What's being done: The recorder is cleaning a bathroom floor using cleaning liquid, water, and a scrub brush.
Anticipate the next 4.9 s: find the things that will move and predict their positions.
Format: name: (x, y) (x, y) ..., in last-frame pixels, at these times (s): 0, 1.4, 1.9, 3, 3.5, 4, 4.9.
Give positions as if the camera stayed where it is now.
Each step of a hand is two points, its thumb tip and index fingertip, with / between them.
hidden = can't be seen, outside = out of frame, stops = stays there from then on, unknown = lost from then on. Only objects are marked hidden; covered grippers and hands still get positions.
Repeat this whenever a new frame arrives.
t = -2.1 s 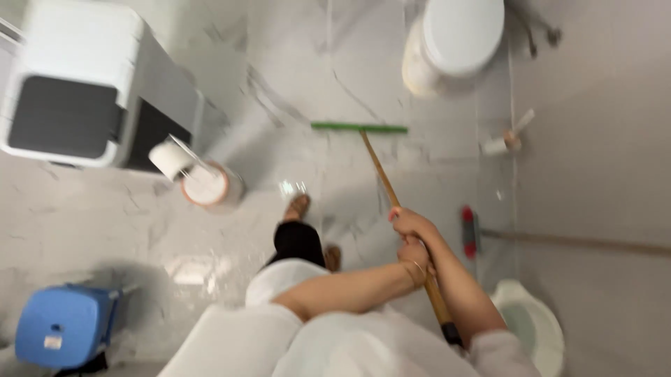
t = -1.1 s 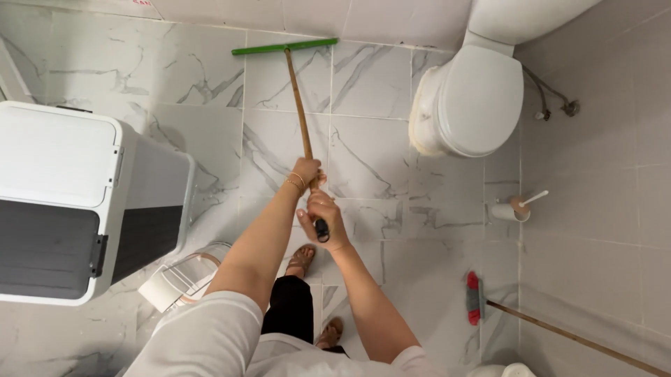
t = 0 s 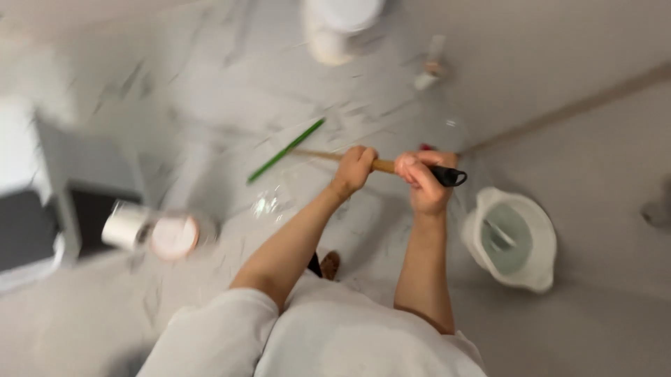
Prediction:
green floor squeegee with wooden handle: (333, 157) (371, 138) hidden (335, 321) stops
white and dark grey laundry hamper: (58, 199) (58, 199) (58, 199) (58, 199) (24, 202) outside (35, 67)
left hand: (372, 153)/(372, 165) (321, 138)/(327, 137) (286, 137)/(293, 139) (105, 242)/(106, 241) (80, 270)/(96, 274) (62, 166)/(81, 172) (92, 112)/(102, 129)
right hand: (414, 160)/(418, 181) (384, 115)/(399, 121) (299, 136)/(302, 139) (118, 181)/(132, 178) (82, 197)/(97, 198) (28, 156)/(12, 125) (81, 54)/(52, 28)

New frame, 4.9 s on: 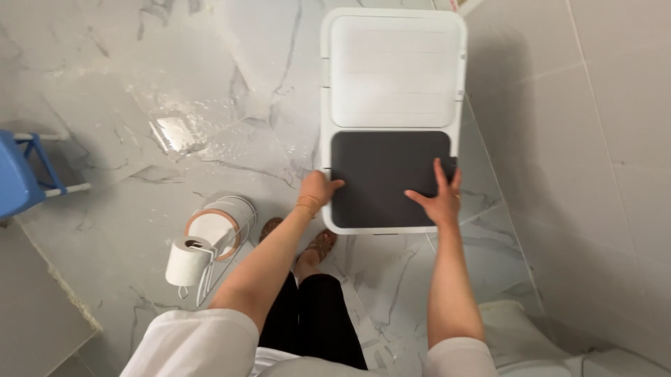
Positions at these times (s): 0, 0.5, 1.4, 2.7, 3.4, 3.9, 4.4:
white and dark grey laundry hamper: (393, 124) (490, 166) (561, 194) (576, 194) (552, 192) stops
left hand: (341, 182)/(323, 189) (432, 206)/(417, 199) (492, 187)/(458, 162) (481, 148)/(481, 118) (444, 189)/(463, 169) (308, 188)/(305, 193) (219, 335)/(230, 336)
right hand: (405, 194)/(437, 160) (420, 236)/(462, 229) (512, 261)/(555, 253) (517, 256)/(557, 252) (458, 221)/(481, 217) (392, 193)/(399, 181) (261, 250)/(267, 240)

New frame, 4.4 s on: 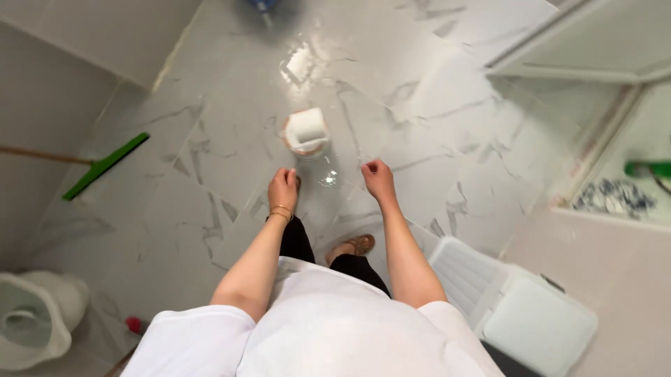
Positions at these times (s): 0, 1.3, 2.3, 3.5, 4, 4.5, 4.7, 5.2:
white wire toilet paper stand with roll: (307, 129) (490, 249) outside outside hidden hidden hidden hidden
small white bin with copper rim: (304, 145) (412, 227) (552, 351) (581, 366) stops
left hand: (297, 171)/(294, 179) (419, 213)/(420, 220) outside outside (224, 347)/(224, 346) (80, 373)/(86, 369) outside outside
right hand: (364, 166)/(368, 167) (532, 304)/(521, 291) outside outside (208, 316)/(211, 307) (95, 314)/(105, 307) (26, 331)/(37, 326) outside

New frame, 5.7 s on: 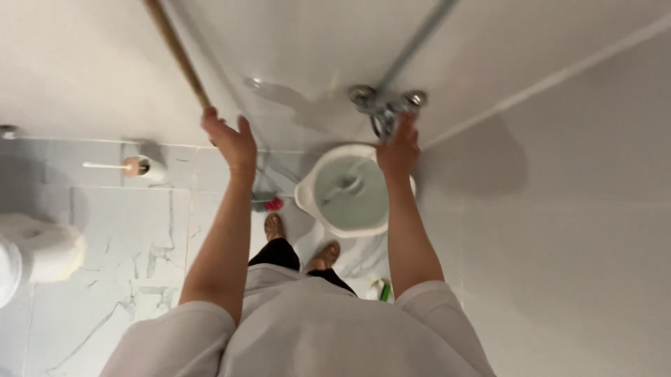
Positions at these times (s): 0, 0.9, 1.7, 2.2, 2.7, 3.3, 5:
red and grey scrub brush with wooden handle: (208, 110) (181, 352) (215, 362) outside outside outside outside
left hand: (245, 120)/(214, 107) outside outside outside outside outside outside
right hand: (380, 139)/(408, 114) (182, 290)/(211, 295) outside outside outside outside outside

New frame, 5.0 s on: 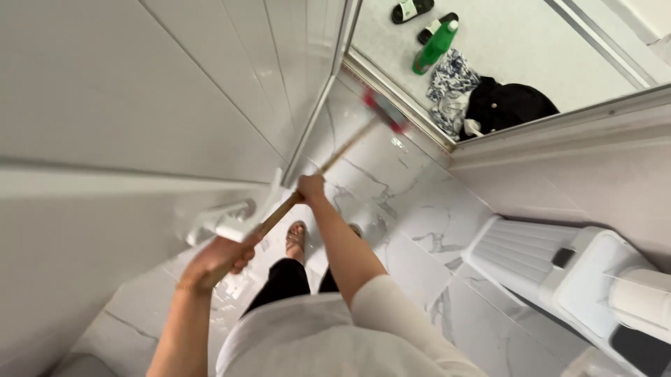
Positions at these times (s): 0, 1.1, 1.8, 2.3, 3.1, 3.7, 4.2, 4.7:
red and grey scrub brush with wooden handle: (309, 183) (295, 168) (293, 178) (340, 215) (321, 313) (313, 365) (283, 278) (238, 183)
left hand: (261, 240)/(267, 239) (247, 208)/(277, 222) (216, 206)/(241, 208) (300, 233)/(294, 240) outside outside (239, 356)/(245, 349) (186, 230)/(202, 227)
right hand: (302, 201)/(311, 192) (294, 158)/(287, 167) (293, 167)/(290, 172) (344, 203)/(339, 206) (309, 287)/(310, 287) (317, 324)/(319, 329) (280, 253)/(282, 255) (243, 179)/(249, 181)

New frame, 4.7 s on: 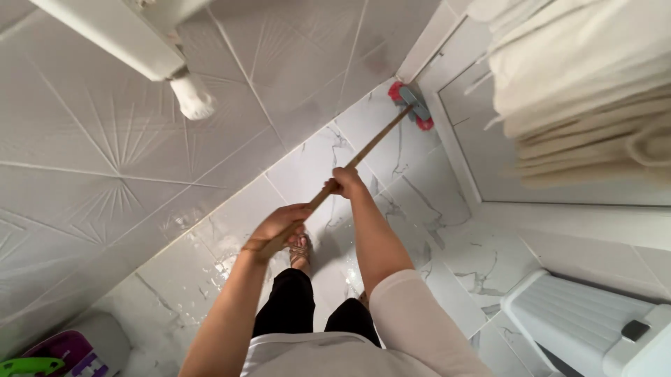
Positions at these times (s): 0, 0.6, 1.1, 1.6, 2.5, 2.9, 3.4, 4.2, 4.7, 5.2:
red and grey scrub brush with wooden handle: (341, 176) (322, 175) (207, 251) (367, 251) (316, 340) (385, 288) (317, 333) (233, 347) outside outside
left hand: (305, 211)/(312, 212) (278, 221)/(288, 221) (112, 306)/(133, 293) (361, 304)/(354, 311) outside (377, 353)/(375, 347) outside outside outside outside
right hand: (333, 172)/(335, 175) (317, 172)/(325, 177) (226, 240)/(239, 219) (355, 231)/(368, 220) (319, 290)/(328, 296) (370, 263)/(382, 261) (333, 301)/(340, 303) (244, 298)/(255, 300) outside (178, 363)/(182, 362)

